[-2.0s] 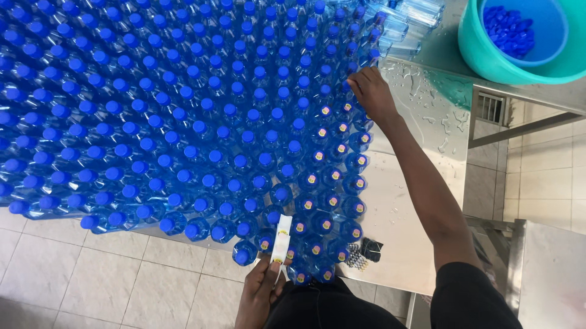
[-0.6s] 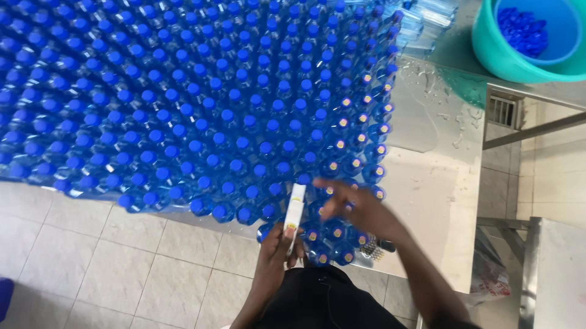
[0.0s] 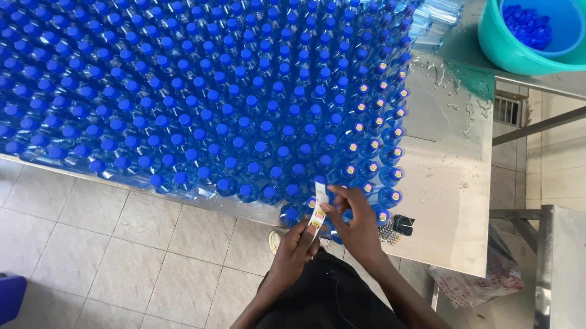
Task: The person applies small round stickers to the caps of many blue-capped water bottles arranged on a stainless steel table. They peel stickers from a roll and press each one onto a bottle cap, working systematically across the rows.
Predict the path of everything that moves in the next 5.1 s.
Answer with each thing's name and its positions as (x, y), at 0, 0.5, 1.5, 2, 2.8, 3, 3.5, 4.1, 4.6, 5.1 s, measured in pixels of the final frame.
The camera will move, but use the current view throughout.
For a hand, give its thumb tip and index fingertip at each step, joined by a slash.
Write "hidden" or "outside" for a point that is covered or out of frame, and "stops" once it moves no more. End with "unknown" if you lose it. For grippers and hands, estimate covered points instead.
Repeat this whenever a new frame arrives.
white sticker backing strip: (319, 208) (308, 233) (317, 201) (313, 198) (310, 194) (306, 190) (316, 197) (303, 219) (276, 247) (288, 253)
small round sticker: (318, 216) (339, 159) (372, 71) (362, 68) stops
left hand: (313, 226)/(328, 230) (311, 237)/(314, 248) (312, 222)/(327, 222) (310, 217)/(324, 219) (307, 212)/(322, 214) (303, 209)/(318, 212) (313, 212)/(325, 215) (301, 235)/(301, 251) (287, 257)/(290, 266) (295, 263)/(310, 267)
right hand: (324, 207)/(328, 190) (317, 236)/(314, 227) (376, 69)/(376, 73) (362, 68)/(364, 67) (381, 78)/(362, 73) (377, 78)/(362, 71) (317, 198)/(312, 174) (315, 229)/(314, 217) (292, 257)/(289, 246) (306, 249)/(301, 247)

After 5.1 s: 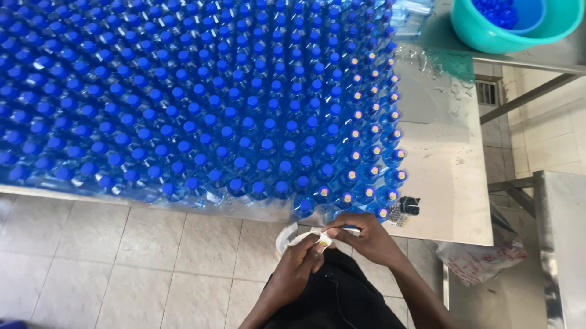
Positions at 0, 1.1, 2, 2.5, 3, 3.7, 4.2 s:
white sticker backing strip: (311, 238) (320, 201) (316, 191) (309, 174) (298, 193) (268, 217) (296, 209)
small round sticker: hidden hidden hidden hidden (295, 203) (305, 196) (312, 190)
left hand: (320, 245)/(334, 248) (319, 222)/(329, 225) (315, 208)/(328, 211) (306, 188)/(317, 195) (290, 211)/(304, 220) (280, 225)/(287, 238) (294, 219)/(305, 228)
right hand: (328, 231)/(322, 231) (391, 46)/(391, 47) (402, 53)/(388, 51) (328, 175)/(318, 154) (301, 194)/(309, 176) (284, 226)/(281, 215) (316, 191)/(313, 193)

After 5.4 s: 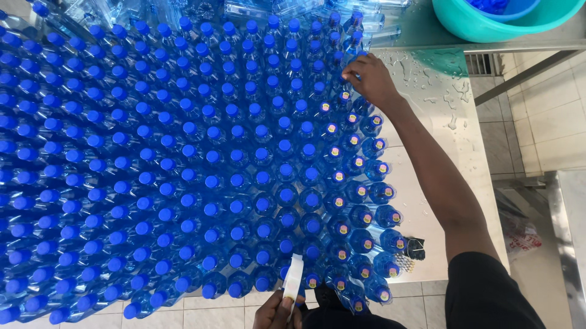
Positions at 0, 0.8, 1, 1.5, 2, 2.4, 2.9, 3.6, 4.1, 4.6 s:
white sticker backing strip: (293, 279) (266, 268) (278, 268) (281, 292) (268, 324) (286, 316) (300, 278) (295, 272) (294, 271) (271, 264)
small round sticker: hidden hidden hidden (283, 301) (301, 242) (314, 200) (329, 151) (321, 84) (320, 87) (315, 88)
left hand: (291, 295)/(305, 300) (265, 284)/(281, 281) (276, 289)/(293, 287) (278, 313)/(295, 315) (279, 327)/outside (292, 319)/outside (294, 295)/(309, 300) (290, 285)/(306, 290) (289, 284)/(305, 288) (268, 275)/(288, 274)
right hand: (343, 75)/(344, 75) (321, 183)/(325, 196) (283, 279)/(278, 241) (289, 297)/(295, 282) outside/(282, 320) (301, 316)/(295, 310) (331, 155)/(331, 151) (319, 82)/(321, 81) (343, 88)/(318, 87) (307, 217)/(295, 203)

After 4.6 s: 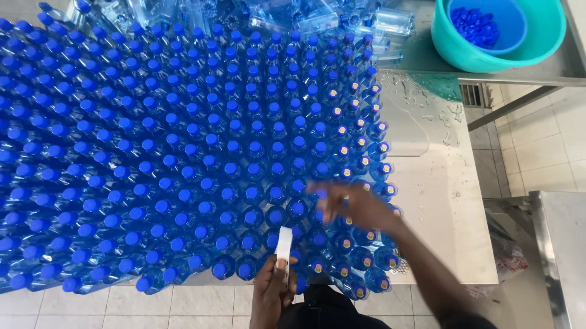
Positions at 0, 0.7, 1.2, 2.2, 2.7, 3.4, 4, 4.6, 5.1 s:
white sticker backing strip: (283, 249) (275, 264) (278, 260) (288, 259) (272, 284) (299, 275) (288, 261) (290, 258) (283, 257)
small round sticker: hidden hidden hidden (287, 279) (297, 271) (312, 259) (377, 70) (370, 74) (371, 74)
left hand: (280, 258)/(297, 261) (270, 279)/(287, 282) (273, 273)/(291, 276) (285, 286)/(302, 288) (285, 296)/(294, 307) (301, 287)/(315, 291) (286, 274)/(301, 278) (290, 272)/(304, 277) (283, 270)/(295, 272)
right hand: (321, 205)/(310, 193) (344, 79)/(335, 89) (344, 85)/(334, 95) (294, 260)/(299, 234) (291, 302)/(285, 287) (317, 253)/(312, 254) (376, 67)/(376, 72) (368, 74)/(366, 73) (380, 75)/(377, 61)

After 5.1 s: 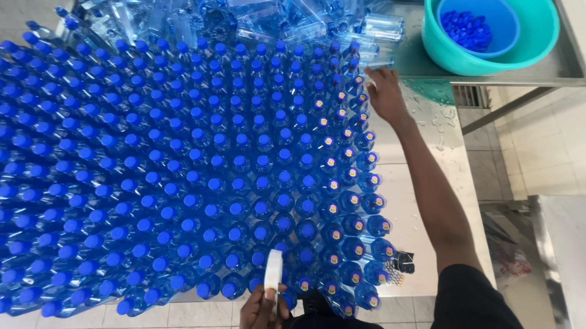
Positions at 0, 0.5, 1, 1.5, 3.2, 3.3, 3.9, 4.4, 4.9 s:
white sticker backing strip: (273, 272) (278, 276) (282, 288) (264, 308) hidden (288, 271) (282, 269) (270, 262) (284, 286)
small round sticker: hidden hidden (279, 309) hidden (339, 72) (339, 76) (338, 78) (333, 83) (333, 83)
left hand: (272, 287)/(285, 287) (276, 291)/(293, 294) (277, 315)/(293, 320) outside unknown
right hand: (368, 82)/(364, 69) (283, 281)/(285, 234) (291, 292)/(296, 275) outside/(276, 325) (339, 73)/(340, 73) (337, 77)/(339, 77) (356, 82)/(336, 85) (294, 258)/(281, 226) (287, 285)/(288, 274)

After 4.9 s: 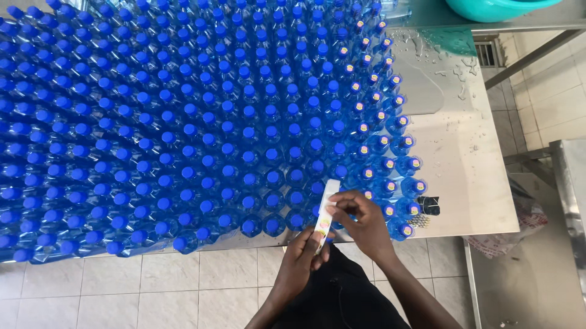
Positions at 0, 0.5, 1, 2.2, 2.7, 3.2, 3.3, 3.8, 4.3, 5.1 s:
white sticker backing strip: (326, 212) (304, 223) (309, 236) hidden (308, 212) (301, 214) (299, 214) (300, 212) (303, 222) (306, 231)
small round sticker: (325, 224) hidden hidden (343, 23) (340, 29) stops
left hand: (319, 233)/(335, 237) (309, 239)/(316, 253) (323, 241)/(335, 251) unknown
right hand: (330, 210)/(330, 202) (317, 242)/(314, 231) (331, 231)/(327, 236) (342, 25)/(344, 27) (353, 27)/(338, 33) (354, 27)/(337, 27) (360, 22)/(343, 16) (309, 212)/(302, 182) (312, 226)/(315, 210) (329, 234)/(321, 235)

